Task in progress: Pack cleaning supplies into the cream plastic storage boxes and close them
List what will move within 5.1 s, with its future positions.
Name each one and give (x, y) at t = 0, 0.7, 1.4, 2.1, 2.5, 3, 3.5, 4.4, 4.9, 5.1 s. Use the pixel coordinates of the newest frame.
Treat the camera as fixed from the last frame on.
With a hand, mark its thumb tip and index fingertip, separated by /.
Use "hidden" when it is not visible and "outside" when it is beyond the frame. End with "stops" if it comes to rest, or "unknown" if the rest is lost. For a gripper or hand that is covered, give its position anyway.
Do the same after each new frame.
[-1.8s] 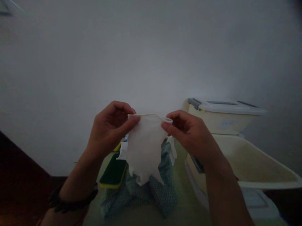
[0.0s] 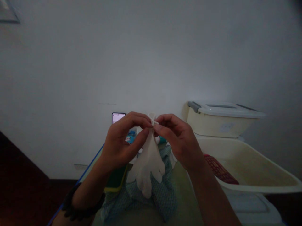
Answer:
white rubber glove: (149, 158) (155, 167) (157, 166) (157, 168) (153, 168) (151, 169) (152, 168) (155, 163) (154, 163) (145, 161)
left hand: (148, 132)/(153, 129) (142, 131)/(144, 120) (145, 136)/(151, 131) (143, 131)/(148, 128) (142, 136)/(145, 135) (142, 139)/(147, 136) (143, 132)/(146, 132) (159, 148)/(161, 132) (159, 147)/(158, 144) (144, 168)/(145, 164)
right hand: (154, 126)/(155, 124) (166, 127)/(163, 126) (161, 125)/(159, 125) (159, 127)/(157, 128) (160, 132)/(160, 132) (155, 133)/(154, 135) (157, 131)/(156, 137) (151, 129)/(156, 120) (155, 124)/(158, 120) (158, 122)/(160, 118)

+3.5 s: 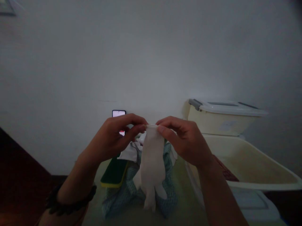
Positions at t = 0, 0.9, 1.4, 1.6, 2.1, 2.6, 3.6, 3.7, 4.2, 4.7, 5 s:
white rubber glove: (152, 164) (155, 160) (154, 160) (145, 158) (138, 158) (143, 159) (152, 150) (151, 150) (154, 146) (156, 151) (150, 151)
left hand: (143, 129)/(146, 129) (159, 145)/(161, 129) (159, 144)/(159, 142) (144, 165)/(145, 161) (131, 161)/(134, 154) (146, 168)/(138, 152) (152, 135)/(152, 126) (151, 131)/(151, 125) (150, 125)/(151, 121) (153, 129)/(155, 121) (151, 125)/(152, 119)
right hand: (158, 128)/(156, 134) (151, 126)/(157, 117) (156, 121)/(158, 118) (158, 119)/(160, 115) (154, 123)/(158, 119) (144, 130)/(141, 127) (162, 126)/(162, 119) (161, 126)/(165, 116) (161, 127)/(164, 125) (159, 124)/(164, 120) (156, 127)/(161, 117)

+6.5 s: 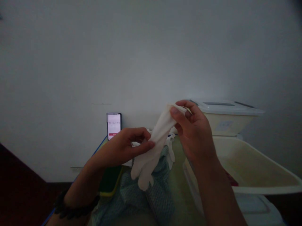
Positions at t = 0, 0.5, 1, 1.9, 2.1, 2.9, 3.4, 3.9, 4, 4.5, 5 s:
white rubber glove: (155, 144) (157, 147) (159, 141) (165, 138) (167, 135) (167, 140) (161, 143) (166, 139) (165, 141) (160, 141) (159, 142)
left hand: (154, 145)/(150, 150) (154, 162)/(146, 152) (146, 163)/(148, 157) (144, 164)/(152, 153) (148, 156)/(152, 150) (165, 152)/(161, 139) (159, 149)/(149, 142) (160, 152)/(156, 141) (160, 152)/(155, 144) (154, 141)/(149, 144) (154, 139)/(149, 139)
right hand: (172, 109)/(179, 106) (186, 103)/(192, 103) (189, 102)/(196, 103) (200, 99)/(207, 102) (202, 98)/(208, 101) (183, 104)/(189, 103) (180, 105)/(186, 103) (179, 106)/(185, 103) (179, 105)/(185, 103) (183, 106)/(191, 103) (186, 103)/(193, 103)

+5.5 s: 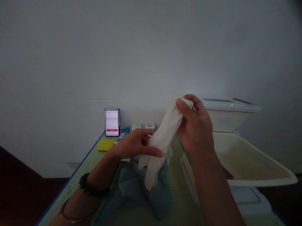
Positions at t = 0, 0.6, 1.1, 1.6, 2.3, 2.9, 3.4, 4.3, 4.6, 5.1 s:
white rubber glove: (162, 138) (157, 144) (164, 140) (168, 138) (171, 135) (172, 134) (171, 135) (172, 130) (171, 132) (165, 133)
left hand: (162, 157)/(161, 143) (158, 159)/(168, 153) (157, 160)/(165, 163) (155, 179)/(163, 169) (160, 155)/(164, 147) (159, 149)/(154, 140) (158, 153)/(156, 140) (157, 145)/(153, 143) (159, 147)/(153, 145) (155, 147)/(149, 142)
right hand: (178, 101)/(187, 98) (178, 100)/(185, 100) (191, 97)/(198, 98) (196, 94)/(203, 96) (197, 94)/(204, 96) (191, 95)/(198, 96) (190, 95)/(198, 96) (189, 97)/(196, 97) (185, 97)/(192, 97) (182, 99)/(187, 98)

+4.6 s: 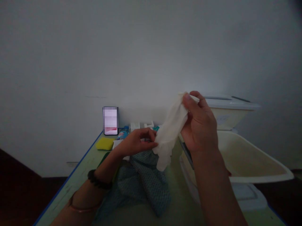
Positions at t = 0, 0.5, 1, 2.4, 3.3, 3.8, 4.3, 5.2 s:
white rubber glove: (170, 131) (164, 132) (157, 139) (159, 139) (154, 143) (149, 139) (147, 140) (144, 144)
left hand: (158, 146)/(152, 144) (154, 146)/(148, 141) (162, 154)/(159, 147) (166, 155)/(169, 155) (148, 121)/(145, 118) (139, 112)/(136, 113) (141, 112)/(137, 112) (144, 116)/(135, 104)
right hand: (185, 95)/(192, 94) (181, 96)/(186, 96) (156, 109)/(162, 104) (157, 112)/(173, 99) (152, 119)/(161, 106) (155, 119)/(163, 105) (154, 116)/(159, 105) (151, 115)/(156, 108)

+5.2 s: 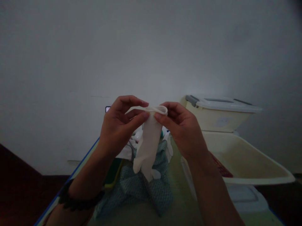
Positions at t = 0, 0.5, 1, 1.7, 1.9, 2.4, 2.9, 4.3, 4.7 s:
white rubber glove: (149, 143) (154, 137) (151, 135) (130, 124) (129, 122) (128, 118) (128, 121) (127, 123) (133, 128)
left hand: (148, 117)/(141, 105) (162, 147)/(164, 147) unknown
right hand: (155, 115)/(160, 109) (161, 112)/(167, 106) (160, 115)/(164, 103) (144, 142)/(136, 141) (141, 143)/(137, 143) (145, 141)/(139, 142) (142, 141)/(135, 142) (139, 146)/(137, 144) (137, 132)/(145, 117)

